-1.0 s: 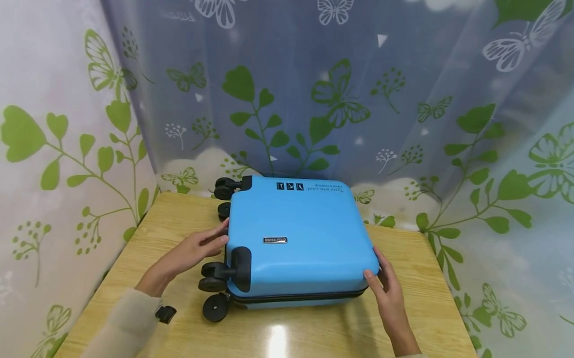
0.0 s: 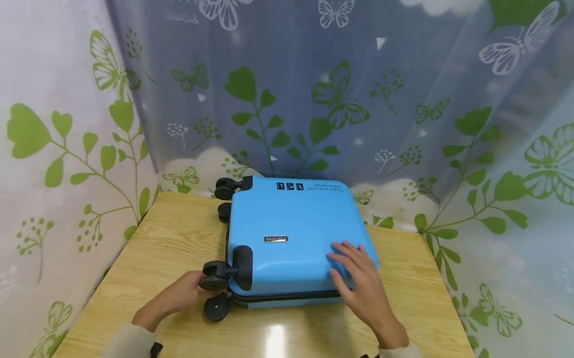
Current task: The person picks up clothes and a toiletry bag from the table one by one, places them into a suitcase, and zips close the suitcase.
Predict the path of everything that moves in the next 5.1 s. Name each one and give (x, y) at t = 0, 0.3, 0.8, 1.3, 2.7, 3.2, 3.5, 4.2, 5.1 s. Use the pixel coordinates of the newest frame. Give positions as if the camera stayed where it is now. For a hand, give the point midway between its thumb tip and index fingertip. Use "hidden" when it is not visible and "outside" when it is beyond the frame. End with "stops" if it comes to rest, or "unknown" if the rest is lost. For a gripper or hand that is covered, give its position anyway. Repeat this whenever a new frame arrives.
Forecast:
left hand: (227, 285) (233, 290) (234, 291) (232, 290) (223, 245) (225, 234) (225, 230) (234, 194) (236, 185)
right hand: (327, 259) (312, 260) (305, 262) (306, 262) (307, 262) (308, 262) (313, 261) (351, 254) (354, 252)

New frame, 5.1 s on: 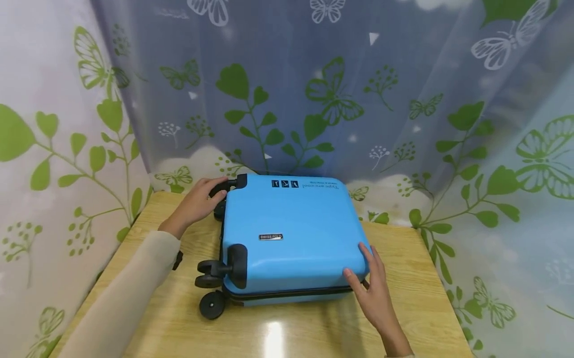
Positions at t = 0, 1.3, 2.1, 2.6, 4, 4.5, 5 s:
blue wheeled suitcase: (291, 237) (293, 241) (293, 241) (291, 242) (279, 238) stops
left hand: (230, 184) (206, 217) (233, 197) (227, 206) (220, 216) (223, 210) (224, 215)
right hand: (350, 249) (366, 234) (341, 259) (341, 254) (334, 242) (326, 253) (330, 248)

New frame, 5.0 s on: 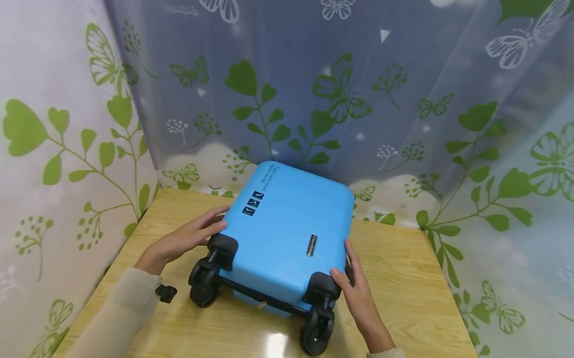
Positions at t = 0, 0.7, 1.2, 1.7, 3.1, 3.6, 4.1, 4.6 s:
left hand: (230, 213) (236, 220) (240, 221) (246, 222) (296, 296) (289, 304) (283, 308) (289, 306)
right hand: (336, 247) (347, 236) (350, 235) (348, 239) (348, 243) (347, 244) (333, 254) (323, 263)

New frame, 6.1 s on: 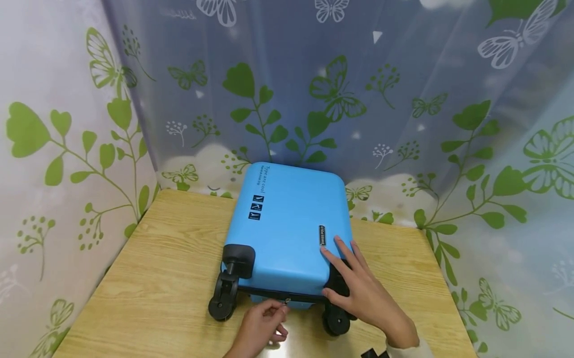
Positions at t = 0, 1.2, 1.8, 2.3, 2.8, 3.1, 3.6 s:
left hand: (289, 304) (256, 294) (219, 283) (218, 261) (220, 249) (218, 228) unknown
right hand: (321, 264) (324, 262) (321, 262) (322, 263) (320, 262) (326, 253) unknown

